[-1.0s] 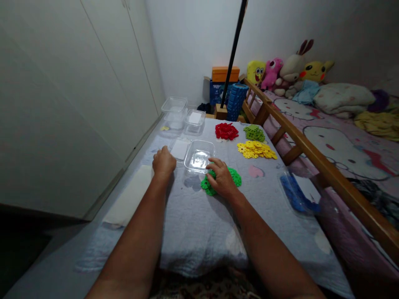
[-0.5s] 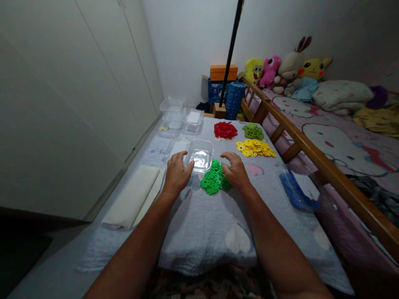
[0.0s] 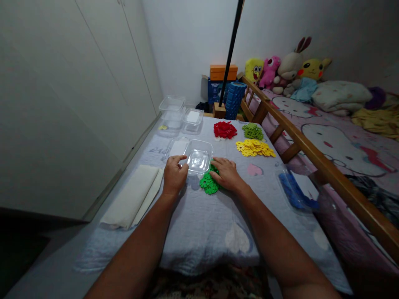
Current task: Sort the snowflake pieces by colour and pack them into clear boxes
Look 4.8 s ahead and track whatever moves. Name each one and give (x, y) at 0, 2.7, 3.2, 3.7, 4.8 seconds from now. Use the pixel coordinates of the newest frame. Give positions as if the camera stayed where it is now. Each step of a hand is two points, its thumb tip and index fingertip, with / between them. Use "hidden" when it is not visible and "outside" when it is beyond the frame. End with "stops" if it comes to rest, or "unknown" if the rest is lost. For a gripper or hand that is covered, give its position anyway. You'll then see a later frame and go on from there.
green snowflake piece: hidden hidden (218, 167) (201, 169) (201, 173)
right hand: (211, 173)/(209, 164) (219, 180)/(216, 174) (222, 168)/(219, 170) (205, 167)/(202, 167) (220, 170)/(220, 163)

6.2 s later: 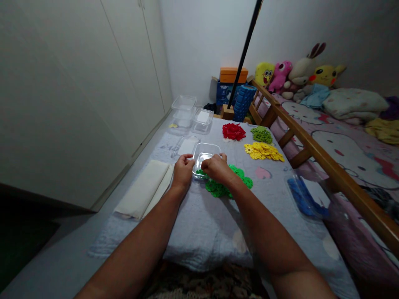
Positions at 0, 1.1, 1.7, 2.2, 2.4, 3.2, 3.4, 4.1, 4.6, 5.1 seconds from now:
green snowflake piece: hidden (229, 169) (230, 161) (209, 172) (210, 172) hidden hidden hidden hidden hidden
green snowflake piece: hidden hidden hidden hidden hidden (227, 170) (228, 161) (204, 172) hidden hidden
right hand: (204, 168)/(201, 172) (232, 173)/(229, 171) (231, 163)/(228, 160) (212, 170)/(208, 171) (218, 167)/(212, 168) (229, 168)/(226, 168) (232, 159)/(228, 160) (206, 171)/(203, 172) (229, 159)/(224, 157) (231, 168)/(230, 165)

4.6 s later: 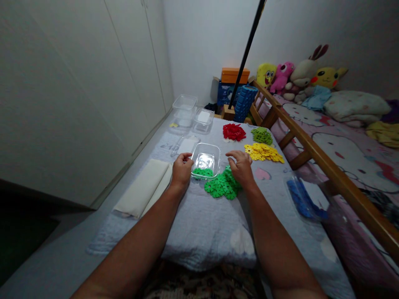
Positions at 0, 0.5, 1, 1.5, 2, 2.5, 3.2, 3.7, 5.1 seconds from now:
pile of bright green snowflake pieces: (223, 184) (223, 184) (223, 184) (223, 184) (223, 184) (231, 182) (233, 184) (234, 188) (234, 188)
green snowflake piece: hidden (230, 168) (225, 159) (210, 172) hidden hidden hidden hidden hidden
green snowflake piece: hidden hidden hidden hidden hidden hidden (224, 176) (207, 167) hidden
right hand: (229, 160)/(224, 157) (231, 168)/(230, 166) (230, 159)/(228, 160) (214, 170)/(211, 171) (223, 171)/(221, 168) (210, 190)/(210, 181) (227, 179)/(224, 177) (211, 168)/(207, 166) (233, 178)/(232, 176)

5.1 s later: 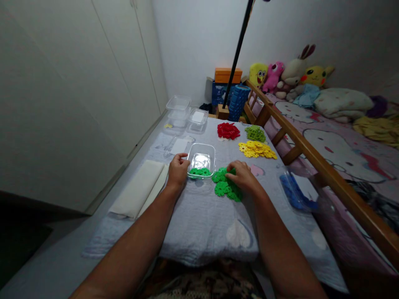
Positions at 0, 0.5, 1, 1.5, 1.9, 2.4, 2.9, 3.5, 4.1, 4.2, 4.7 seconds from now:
green snowflake piece: (224, 173) (212, 163) (205, 168) hidden hidden hidden hidden hidden hidden hidden hidden
green snowflake piece: hidden hidden hidden (216, 178) (216, 177) (209, 160) (196, 169) (195, 166) stops
green snowflake piece: hidden hidden hidden hidden hidden hidden hidden hidden (235, 172) (235, 172) (222, 157)
right hand: (228, 175)/(227, 174) (216, 163)/(215, 163) (208, 164)/(205, 166) (221, 173)/(219, 170) (218, 176)/(217, 174) (214, 159)/(211, 161) (201, 163)/(199, 168) (233, 170)/(231, 167) (237, 174)/(235, 172) (236, 175)/(235, 172) (226, 158)/(228, 159)

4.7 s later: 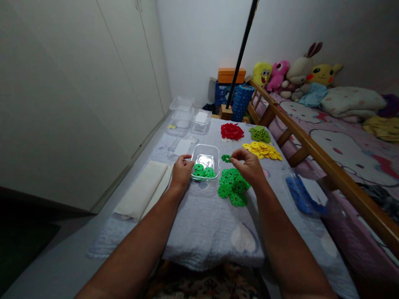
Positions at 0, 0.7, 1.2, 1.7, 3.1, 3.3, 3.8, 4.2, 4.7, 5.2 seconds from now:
green snowflake piece: (226, 158) (209, 168) hidden hidden hidden hidden hidden hidden hidden hidden
green snowflake piece: hidden hidden (236, 170) (232, 172) (209, 163) (209, 163) hidden hidden hidden hidden
green snowflake piece: hidden hidden hidden hidden hidden hidden (236, 171) (232, 167) (206, 163) hidden
right hand: (230, 160)/(232, 161) (214, 165)/(212, 167) (234, 172)/(233, 169) (235, 174)/(233, 173) (216, 165)/(213, 165) (229, 161)/(225, 161) (234, 174)/(232, 171) (235, 166)/(234, 167) (209, 159)/(207, 162) (214, 159)/(211, 159)

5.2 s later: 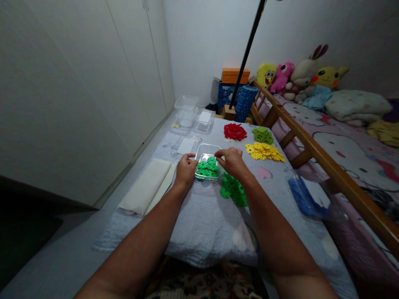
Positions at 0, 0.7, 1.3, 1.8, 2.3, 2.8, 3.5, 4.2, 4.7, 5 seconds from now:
green snowflake piece: hidden (239, 171) (239, 168) (211, 160) (207, 165) hidden hidden hidden hidden hidden
green snowflake piece: hidden hidden hidden hidden hidden hidden (237, 171) (212, 162) hidden hidden
right hand: (218, 159)/(214, 159) (241, 172)/(238, 170) (242, 168)/(241, 168) (217, 161)/(213, 162) (211, 161)/(207, 162) (239, 162)/(236, 159) (240, 171)/(241, 171) (216, 162)/(214, 163) (233, 162)/(228, 161) (232, 175)/(229, 171)

